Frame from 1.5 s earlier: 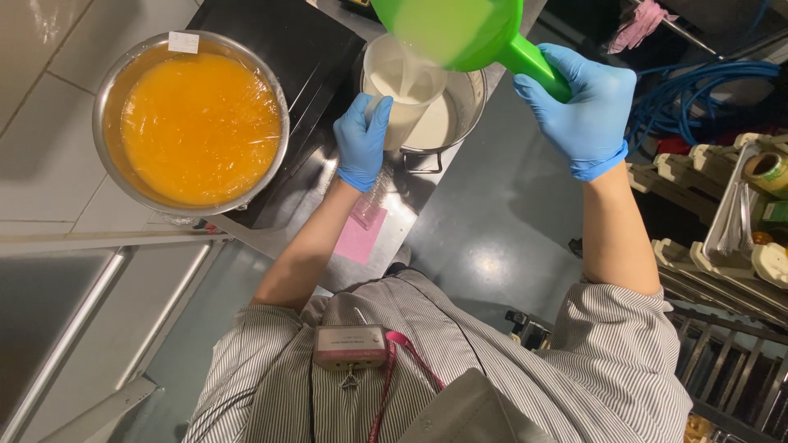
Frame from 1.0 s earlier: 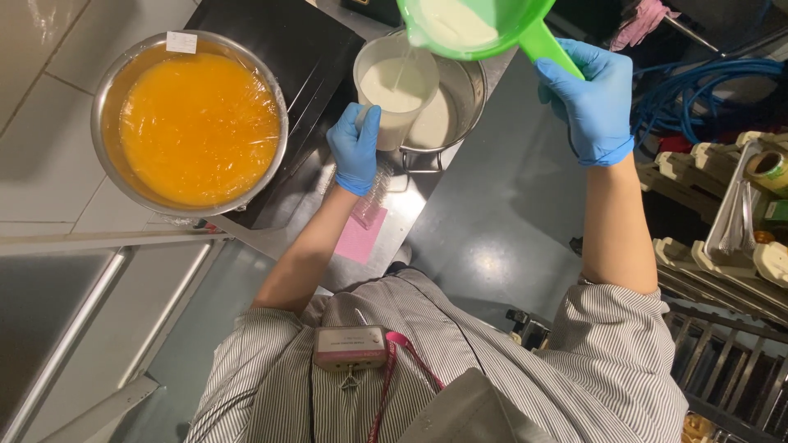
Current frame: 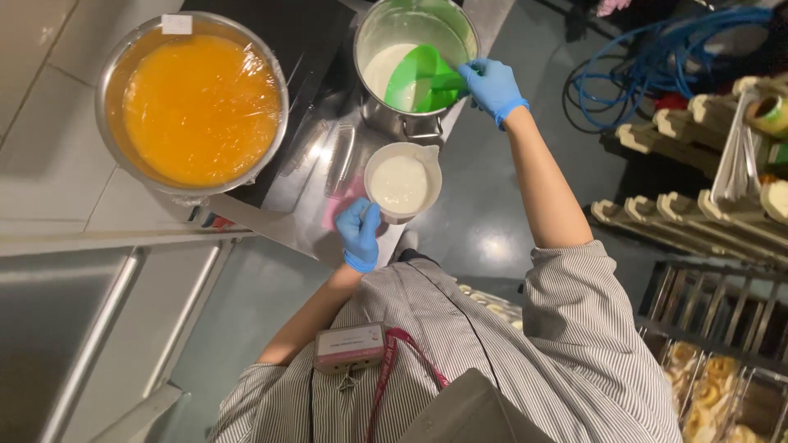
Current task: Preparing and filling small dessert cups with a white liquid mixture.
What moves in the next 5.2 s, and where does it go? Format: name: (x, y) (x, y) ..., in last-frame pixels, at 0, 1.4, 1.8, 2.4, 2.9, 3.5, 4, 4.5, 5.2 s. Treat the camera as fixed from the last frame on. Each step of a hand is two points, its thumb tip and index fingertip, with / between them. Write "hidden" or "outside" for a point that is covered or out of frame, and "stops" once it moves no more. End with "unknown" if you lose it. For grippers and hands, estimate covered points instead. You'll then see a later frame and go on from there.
green plastic scoop: (421, 81) hidden hidden hidden hidden hidden hidden (383, 82) (383, 82)
translucent plastic measuring jug: (401, 181) (357, 230) (358, 230) (388, 254) (456, 286) (478, 306) (477, 319) (474, 317) outside
pink cloth: (343, 215) (343, 215) (343, 215) (359, 213) (360, 211) (371, 224) (405, 185) (360, 218) (361, 194)
left hand: (375, 206)/(370, 224) (330, 252)/(332, 250) (324, 227)/(333, 216) (340, 232)/(346, 207) (358, 221)/(354, 209) (377, 248)/(378, 225) (408, 218)/(416, 194) (358, 248)/(371, 239) (486, 344)/(497, 351)
right hand: (461, 72)/(461, 80) (353, 265)/(353, 257) (335, 260)/(335, 266) (400, 279)/(398, 290) (462, 318)/(452, 328) (482, 341)/(473, 352) (480, 357)/(467, 364) (473, 358)/(459, 369) outside

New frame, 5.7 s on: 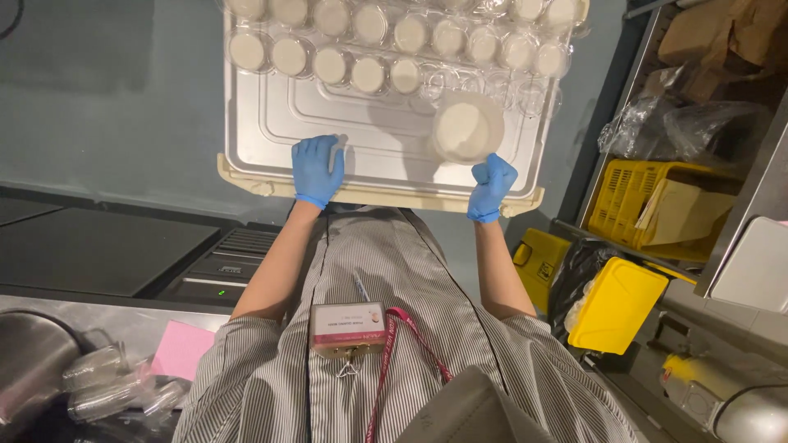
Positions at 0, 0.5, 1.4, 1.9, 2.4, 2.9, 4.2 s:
translucent plastic measuring jug: (467, 128) (447, 118) (442, 121) (443, 123) (442, 122) (442, 122) (480, 133)
right hand: (493, 157)/(494, 181) (476, 137)/(472, 165) (470, 130)/(467, 160) (470, 129)/(464, 159) (468, 128)/(462, 158) (468, 128)/(461, 156) (508, 140)/(503, 164)

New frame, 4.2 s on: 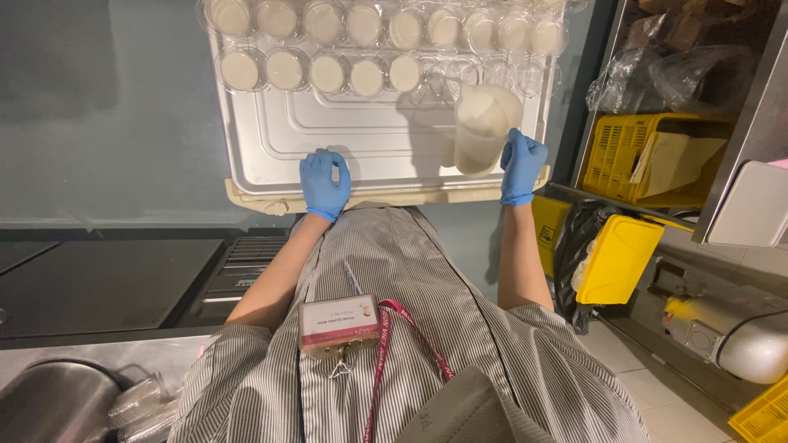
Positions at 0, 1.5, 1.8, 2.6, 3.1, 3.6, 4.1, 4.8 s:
translucent plastic measuring jug: (485, 126) (489, 127) (488, 127) (487, 124) (518, 121) (517, 128) stops
right hand: (514, 130)/(512, 155) (515, 129)/(510, 153) (514, 129)/(508, 152) (517, 132)/(515, 157) (550, 136)/(547, 165) (545, 130)/(537, 154) (541, 129)/(532, 147) (540, 126)/(530, 144)

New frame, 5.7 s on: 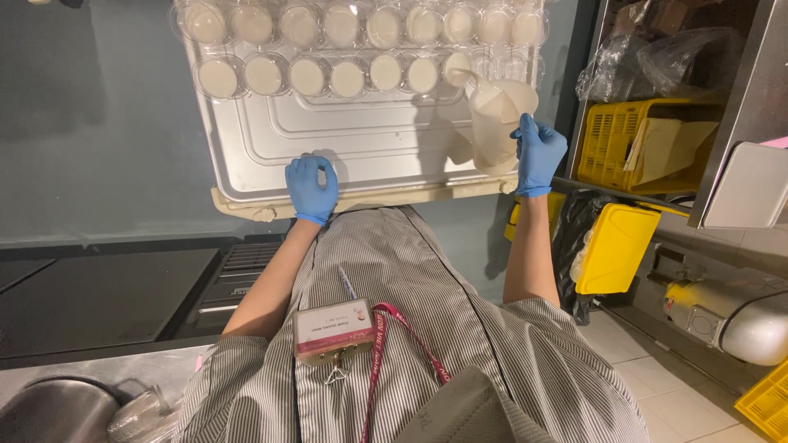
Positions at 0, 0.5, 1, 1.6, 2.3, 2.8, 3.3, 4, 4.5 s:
translucent plastic measuring jug: (501, 122) (510, 112) (539, 117) (534, 123) (530, 127) (530, 127) (530, 125) (560, 112) (582, 117)
left hand: (327, 166)/(326, 167) (327, 167)/(327, 168) (326, 168)/(325, 168) (326, 167)/(326, 168) (326, 166)/(326, 167) (327, 167)/(326, 168) (327, 166)/(325, 168) (411, 162)/(410, 153) (500, 104)/(520, 55)
right hand: (525, 115)/(517, 135) (548, 126)/(546, 152) (573, 124)/(572, 150) (564, 113)/(556, 136) (558, 112)/(554, 136) (558, 112)/(552, 135) (558, 112)/(552, 135) (597, 132)/(590, 154) (612, 136)/(603, 157)

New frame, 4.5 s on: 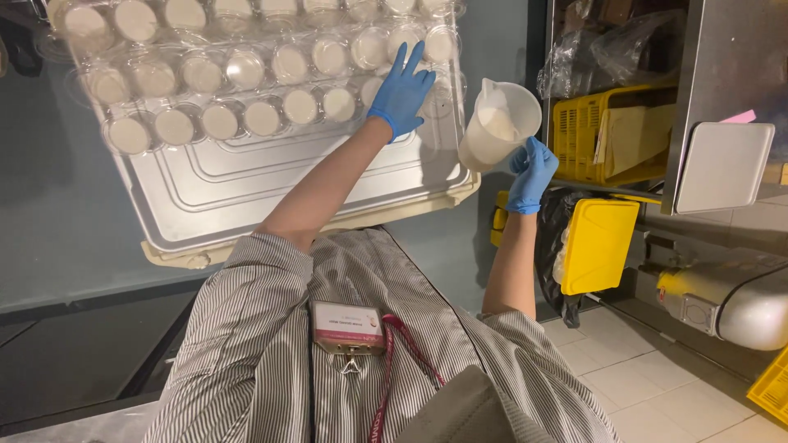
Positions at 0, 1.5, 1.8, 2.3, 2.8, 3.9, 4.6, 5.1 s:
translucent plastic measuring jug: (500, 124) (503, 122) (496, 123) (493, 124) (490, 120) (491, 114) stops
left hand: (421, 121)/(429, 71) (423, 126)/(435, 108) (422, 130)/(434, 113) (421, 131)/(435, 111) (423, 154)/(431, 140) (439, 104)/(434, 63) (426, 170)/(419, 171) (421, 168)/(412, 171)
right hand: (532, 139)/(528, 161) (531, 130)/(526, 149) (521, 125)/(518, 141) (514, 117)/(512, 137) (510, 110)/(509, 133) (510, 105)/(507, 127) (506, 101)/(505, 124) (504, 102)/(502, 124)

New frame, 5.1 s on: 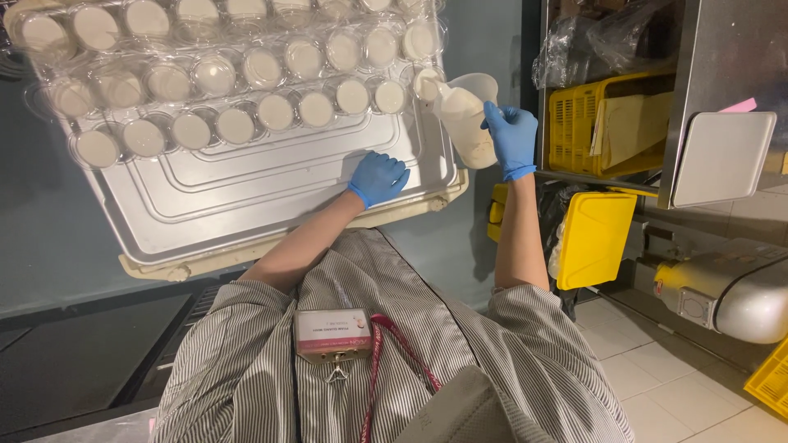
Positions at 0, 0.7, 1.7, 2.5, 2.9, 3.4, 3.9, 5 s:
translucent plastic measuring jug: (468, 117) (483, 115) (487, 124) (452, 120) (427, 124) (360, 147) (159, 394) outside
left hand: (405, 173)/(396, 176) (396, 150)/(396, 137) (387, 152)/(389, 140) (330, 150)/(334, 145) (183, 183)/(148, 191) (125, 216)/(96, 209) outside/(216, 434) outside
right hand: (486, 105)/(485, 127) (517, 125)/(518, 146) (527, 147)/(530, 167) (500, 139)/(505, 159) (477, 137)/(485, 155) (409, 149)/(421, 162) (176, 376)/(179, 374) outside

